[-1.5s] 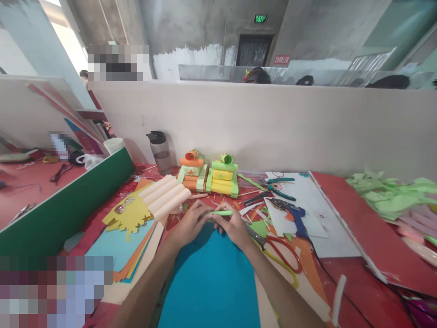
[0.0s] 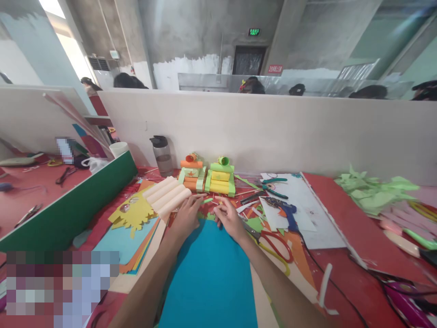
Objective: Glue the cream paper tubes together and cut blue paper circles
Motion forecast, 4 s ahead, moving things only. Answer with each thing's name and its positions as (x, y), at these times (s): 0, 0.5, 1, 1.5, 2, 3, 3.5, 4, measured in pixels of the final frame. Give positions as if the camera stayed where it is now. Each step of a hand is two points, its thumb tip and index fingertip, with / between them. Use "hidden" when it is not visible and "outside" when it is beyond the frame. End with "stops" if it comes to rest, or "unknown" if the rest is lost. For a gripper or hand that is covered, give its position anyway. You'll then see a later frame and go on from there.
blue paper sheet: (209, 272) (209, 272) (209, 275) (208, 275) (208, 275) (227, 279) (225, 210) (219, 169)
yellow and red handled scissors: (265, 242) (265, 242) (265, 242) (265, 242) (265, 242) (265, 242) (273, 262) (249, 244)
left hand: (195, 214)/(206, 200) (208, 229)/(208, 223) (204, 227)/(207, 223) (207, 231)/(206, 224) (206, 231)/(207, 225) (211, 225)/(209, 230) (187, 191)/(184, 193) (188, 192)/(186, 189)
right hand: (214, 207)/(214, 199) (214, 209)/(213, 205) (215, 230)/(209, 218) (216, 236)/(210, 220) (217, 235)/(210, 218) (217, 216)/(217, 214) (261, 234)/(256, 229) (259, 251)/(246, 237)

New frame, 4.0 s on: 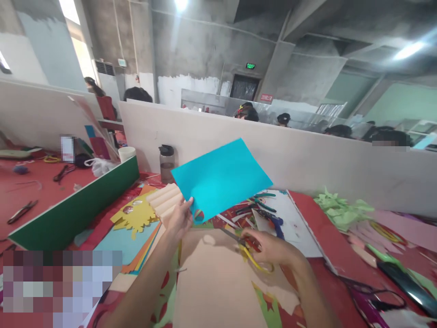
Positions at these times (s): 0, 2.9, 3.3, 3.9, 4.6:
blue paper sheet: (221, 179) (182, 197) (185, 198) stops
yellow and red handled scissors: (246, 247) (223, 230) (220, 228) stops
left hand: (195, 198)/(192, 195) (200, 202)/(200, 207) (203, 204)/(202, 207) (202, 203)/(202, 205) (205, 203)/(202, 201)
right hand: (253, 255)/(242, 242) (215, 230)/(218, 240) (209, 226)/(213, 235) (208, 228)/(209, 232) (209, 225)/(211, 229)

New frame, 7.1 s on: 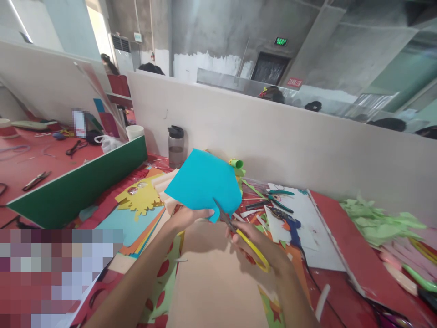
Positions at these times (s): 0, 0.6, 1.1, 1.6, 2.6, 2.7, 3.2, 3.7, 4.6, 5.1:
blue paper sheet: (206, 183) (215, 188) (217, 182) (218, 183) (220, 183) (220, 184) (221, 184) (220, 185) (236, 171) (240, 161)
yellow and red handled scissors: (240, 234) (235, 231) (228, 228) (228, 228) (231, 226) (233, 227) (233, 228) (234, 227) (253, 208) (237, 197)
left hand: (215, 211)/(210, 218) (214, 203)/(208, 208) (215, 194)/(212, 194) (215, 195)/(212, 192) (217, 199)/(213, 197) (217, 199)/(213, 197) (217, 199)/(213, 196) (217, 199)/(214, 194) (232, 177)/(232, 158) (233, 162)/(227, 170)
right hand: (229, 235)/(230, 240) (224, 229)/(224, 235) (216, 222)/(217, 228) (215, 222)/(216, 228) (218, 224)/(222, 226) (219, 225)/(222, 227) (221, 222)/(221, 228) (220, 223)/(222, 228) (241, 202)/(238, 211) (227, 190)/(226, 197)

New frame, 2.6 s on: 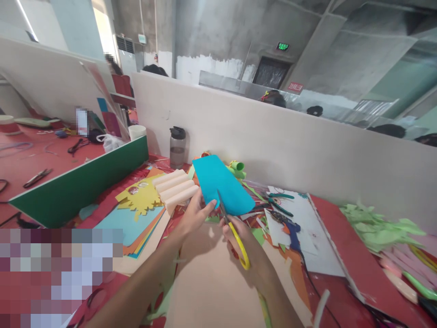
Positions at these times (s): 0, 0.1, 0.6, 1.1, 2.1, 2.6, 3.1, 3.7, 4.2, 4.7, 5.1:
blue paper sheet: (221, 185) (221, 185) (222, 186) (221, 187) (237, 173) (241, 163) (241, 166) (245, 167) (244, 175) (243, 175) (244, 168)
yellow and red handled scissors: (231, 228) (233, 229) (233, 230) (234, 229) (253, 210) (238, 198) (240, 200) (246, 199) (247, 199) (249, 199) (241, 199)
left hand: (218, 200)/(213, 198) (218, 201)/(213, 198) (218, 200)/(214, 197) (218, 200)/(215, 196) (233, 179)/(234, 159) (234, 164)/(228, 171) (233, 165)/(228, 174) (236, 168)/(231, 177) (236, 171)/(230, 179) (234, 172)/(227, 179) (234, 166)/(231, 178)
right hand: (218, 225)/(222, 228) (220, 227)/(222, 229) (221, 223)/(221, 229) (220, 225)/(222, 230) (242, 204)/(239, 213) (228, 191)/(227, 199) (230, 193)/(232, 202) (237, 193)/(234, 201) (237, 193)/(234, 201) (238, 195)/(238, 203) (230, 194)/(227, 197)

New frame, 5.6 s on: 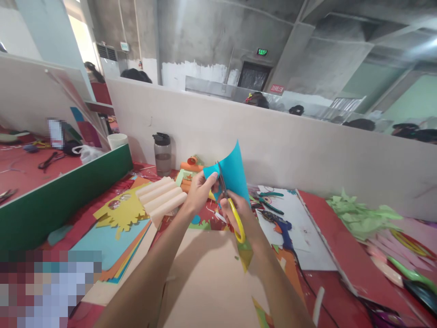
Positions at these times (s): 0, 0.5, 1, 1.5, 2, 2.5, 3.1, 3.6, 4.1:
blue paper sheet: (231, 177) (231, 180) (230, 188) (229, 189) (229, 188) (231, 184) (226, 180) (222, 199) (227, 199)
yellow and red handled scissors: (231, 203) (235, 203) (236, 203) (237, 204) (237, 203) (228, 202) (227, 204) (236, 204) (240, 205)
right hand: (217, 199)/(222, 206) (224, 201)/(222, 206) (223, 202)/(224, 208) (223, 203)/(228, 210) (224, 202)/(229, 210) (213, 200)/(214, 200) (212, 202)/(218, 208) (224, 204)/(226, 208) (229, 204)/(229, 210)

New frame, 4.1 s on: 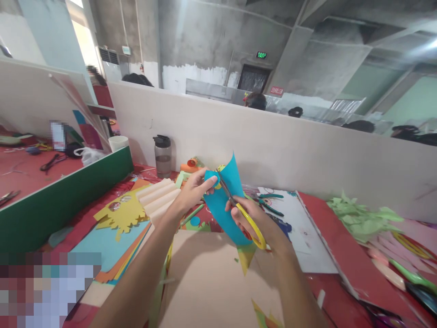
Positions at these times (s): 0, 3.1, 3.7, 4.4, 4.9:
blue paper sheet: (226, 200) (236, 217) (226, 288) (220, 285) (220, 285)
yellow and red handled scissors: (239, 207) (279, 197) (285, 199) (257, 201) (238, 203)
small blue paper circle: hidden (212, 192) (221, 218) (230, 194) (218, 176)
left hand: (219, 177)/(213, 184) (219, 191)/(211, 194) (226, 226)/(214, 223) (239, 197)/(230, 201) (224, 174)/(220, 180)
right hand: (228, 206)/(228, 212) (270, 189)/(264, 198) (275, 186)/(269, 199) (247, 205)/(244, 205) (230, 201)/(226, 205)

